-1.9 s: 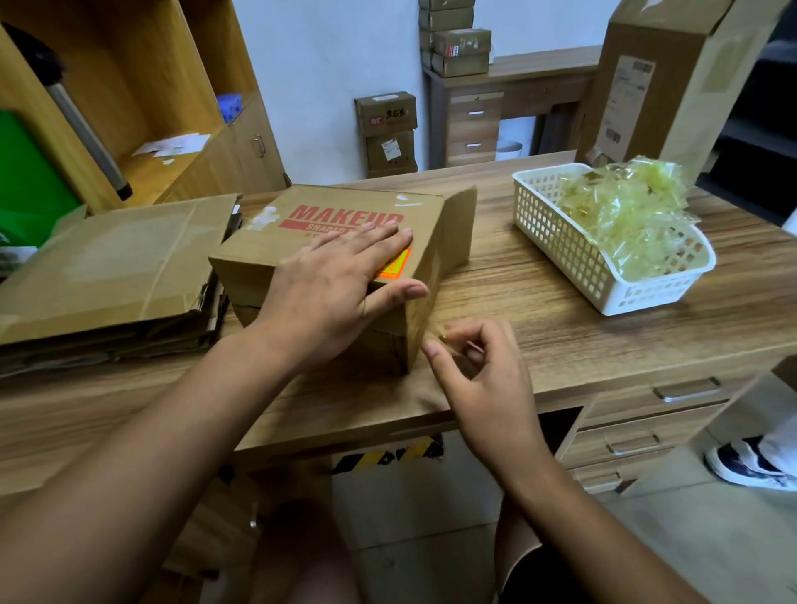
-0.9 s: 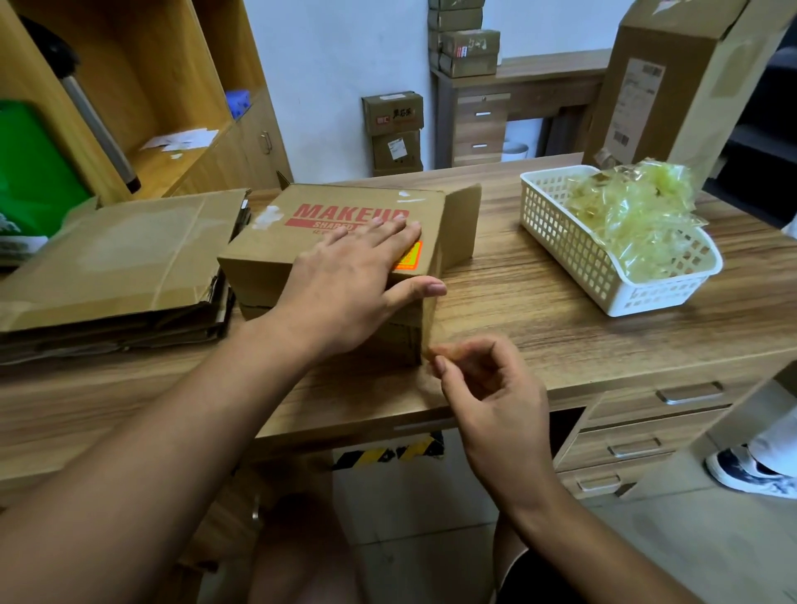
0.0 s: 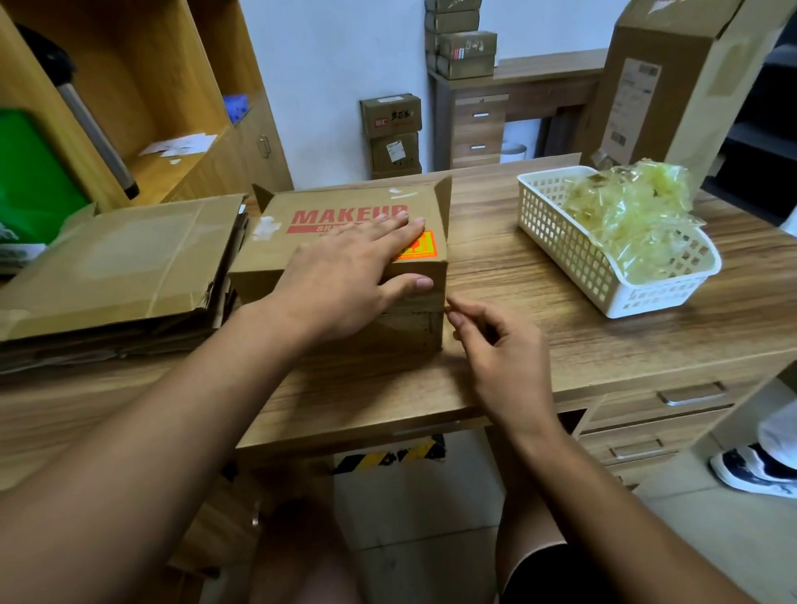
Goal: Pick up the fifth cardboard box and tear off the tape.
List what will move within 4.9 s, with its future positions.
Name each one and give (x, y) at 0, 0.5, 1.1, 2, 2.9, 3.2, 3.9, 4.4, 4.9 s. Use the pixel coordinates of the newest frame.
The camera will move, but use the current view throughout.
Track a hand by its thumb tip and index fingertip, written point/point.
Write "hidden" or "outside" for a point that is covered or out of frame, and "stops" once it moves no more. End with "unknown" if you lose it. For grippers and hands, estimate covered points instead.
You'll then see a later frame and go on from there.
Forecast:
cardboard box with red MAKEUP print: (347, 255) (348, 256) (357, 255) (360, 249) stops
strip of clear yellowish packing tape: (445, 310) (380, 355) (423, 311) (345, 354) (410, 302) (413, 298) (375, 345) (394, 323) (407, 315)
left hand: (432, 274)/(425, 206) (438, 259)/(419, 199) (392, 266)/(399, 204) (385, 254)/(365, 210) (367, 296)/(376, 227) (379, 289)/(376, 223) (398, 269)/(383, 220) (377, 303)/(385, 224) (393, 299)/(388, 220)
right hand: (454, 317)/(447, 293) (409, 399)/(386, 369) (447, 325)/(466, 323) (353, 395)/(357, 393) (438, 307)/(448, 262) (444, 303)/(437, 296) (389, 376)/(370, 350) (416, 335)/(408, 327) (416, 313)/(430, 282)

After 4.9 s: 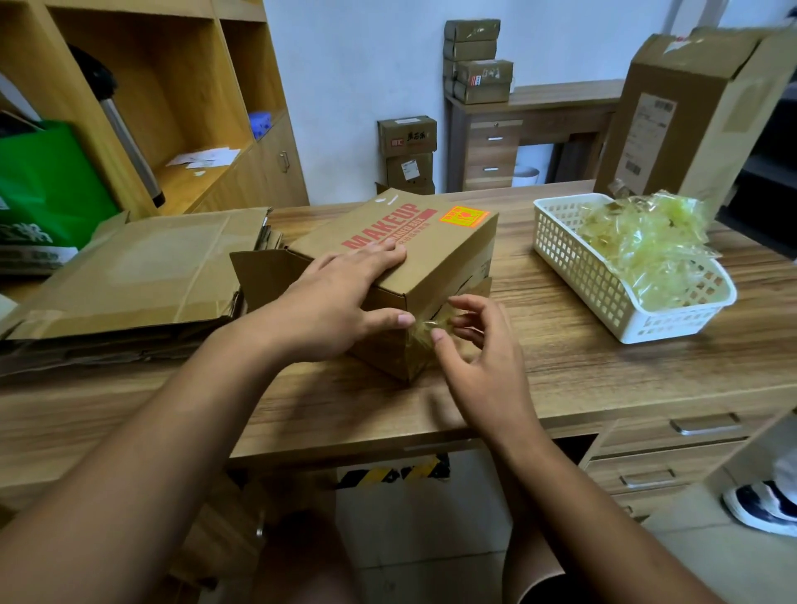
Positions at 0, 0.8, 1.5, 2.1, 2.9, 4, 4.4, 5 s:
strip of clear yellowish packing tape: (426, 331) (438, 337) (415, 351) (438, 365) (437, 348) (407, 356) (441, 340) (454, 330)
left hand: (414, 315)/(411, 240) (436, 311)/(417, 243) (451, 313)/(427, 249) (417, 293)/(423, 240) (440, 279)/(426, 236) (437, 273)/(422, 234) stops
right hand: (435, 330)/(449, 300) (445, 356)/(443, 354) (414, 376)/(417, 364) (439, 369)/(424, 337) (451, 351)/(440, 338) (412, 389)/(399, 374) (454, 341)/(443, 319) (440, 330)/(467, 308)

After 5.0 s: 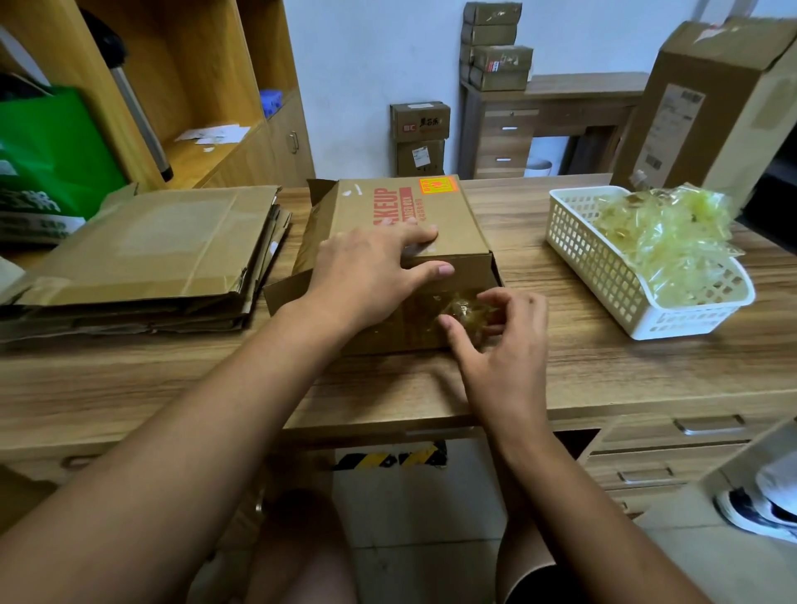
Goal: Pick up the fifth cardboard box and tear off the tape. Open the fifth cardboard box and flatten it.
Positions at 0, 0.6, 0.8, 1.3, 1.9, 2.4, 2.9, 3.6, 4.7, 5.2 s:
cardboard box with red MAKEUP print: (395, 257) (397, 259) (397, 260) (398, 255) (395, 259) (401, 266) (407, 262) (408, 265) (420, 268) (408, 271)
strip of clear yellowish packing tape: (464, 316) (458, 319) (424, 322) (345, 374) (472, 304) (644, 189) (666, 210) (661, 226) hidden hidden
left hand: (453, 261)/(434, 223) (420, 269)/(428, 227) (427, 270)/(431, 228) (427, 262)/(430, 221) (428, 270)/(433, 225) (419, 280)/(435, 233) (425, 279)/(440, 231) (426, 279)/(445, 231) (328, 286)/(373, 239) (430, 357)/(415, 254)
right hand: (450, 316)/(479, 296) (482, 321)/(475, 315) (436, 341)/(427, 336) (375, 386)/(368, 383) (507, 303)/(500, 291) (680, 196)/(680, 170) (698, 183)/(690, 183) (683, 222)/(678, 218) (463, 324)/(457, 250) (472, 340)/(450, 246)

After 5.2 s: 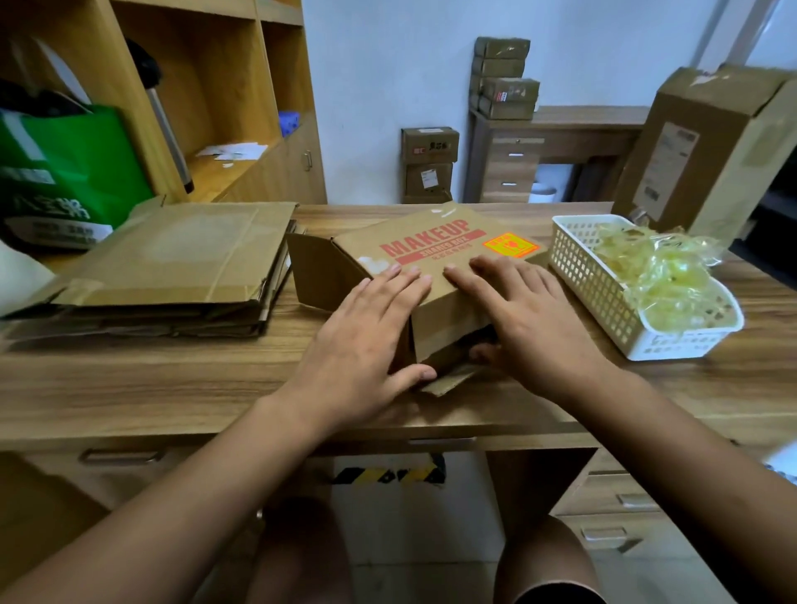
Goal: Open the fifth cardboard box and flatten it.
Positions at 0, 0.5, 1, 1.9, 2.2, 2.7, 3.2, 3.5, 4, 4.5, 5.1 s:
cardboard box with red MAKEUP print: (418, 286) (430, 271) (424, 269) (435, 276) (430, 274) (432, 275) (433, 276) (433, 275) (442, 278) (457, 278) (426, 301)
left hand: (436, 367)/(426, 270) (422, 354)/(404, 251) (405, 296)/(419, 257) (399, 275)/(415, 252) (397, 271)/(412, 249) (399, 280)/(415, 255) (403, 284)/(418, 257) (405, 284)/(419, 257) (420, 287)/(433, 260) (432, 298)/(449, 266) (447, 377)/(452, 319)
right hand: (476, 354)/(457, 265) (479, 340)/(467, 275) (507, 304)/(493, 274) (447, 358)/(435, 318) (441, 312)/(413, 308) (392, 353)/(372, 339) (423, 336)/(428, 301) (438, 327)/(461, 282) (501, 372)/(509, 308) (567, 345)/(561, 310) (508, 312)/(500, 285)

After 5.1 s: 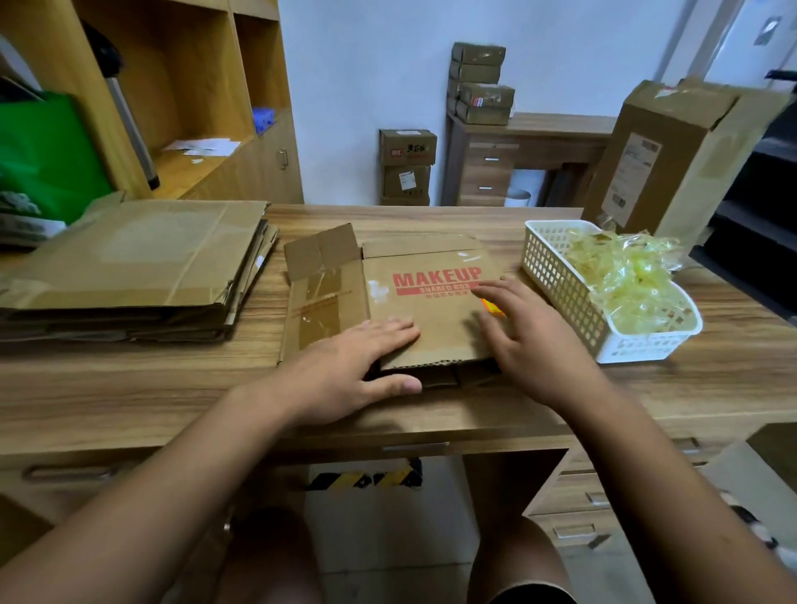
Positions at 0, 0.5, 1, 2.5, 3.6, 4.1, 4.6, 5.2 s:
cardboard box with red MAKEUP print: (398, 305) (390, 317) (394, 327) (393, 332) (331, 298) (145, 211) (122, 223) (134, 256)
left hand: (418, 383)/(425, 323) (396, 367)/(381, 318) (371, 355)/(366, 313) (332, 344)/(317, 304) (211, 312)/(186, 258) outside outside (97, 278)/(102, 252)
right hand: (480, 316)/(472, 289) (455, 353)/(456, 319) (455, 353)/(460, 340) (464, 350)/(482, 316) (465, 319)/(469, 273) (284, 218)/(294, 177) (233, 228)/(226, 216) (232, 263)/(236, 241)

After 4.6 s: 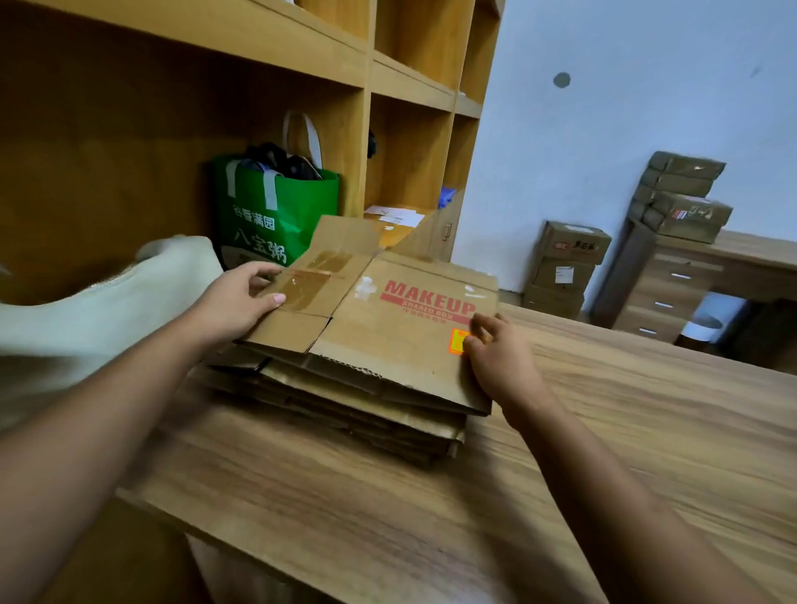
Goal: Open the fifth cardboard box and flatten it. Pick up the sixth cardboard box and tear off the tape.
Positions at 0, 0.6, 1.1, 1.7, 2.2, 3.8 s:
cardboard box with red MAKEUP print: (380, 314) (374, 343) (367, 342) (370, 345) (372, 344) (474, 350)
left hand: (282, 294)/(283, 266) (334, 354)/(340, 325) (345, 365)/(341, 325) (338, 362)/(342, 325) (340, 364)/(342, 326) outside/(637, 558)
right hand: (471, 339)/(462, 322) (451, 370)/(454, 342) (393, 374)/(399, 340) (392, 377)/(399, 342) (392, 376)/(399, 343) outside/(748, 595)

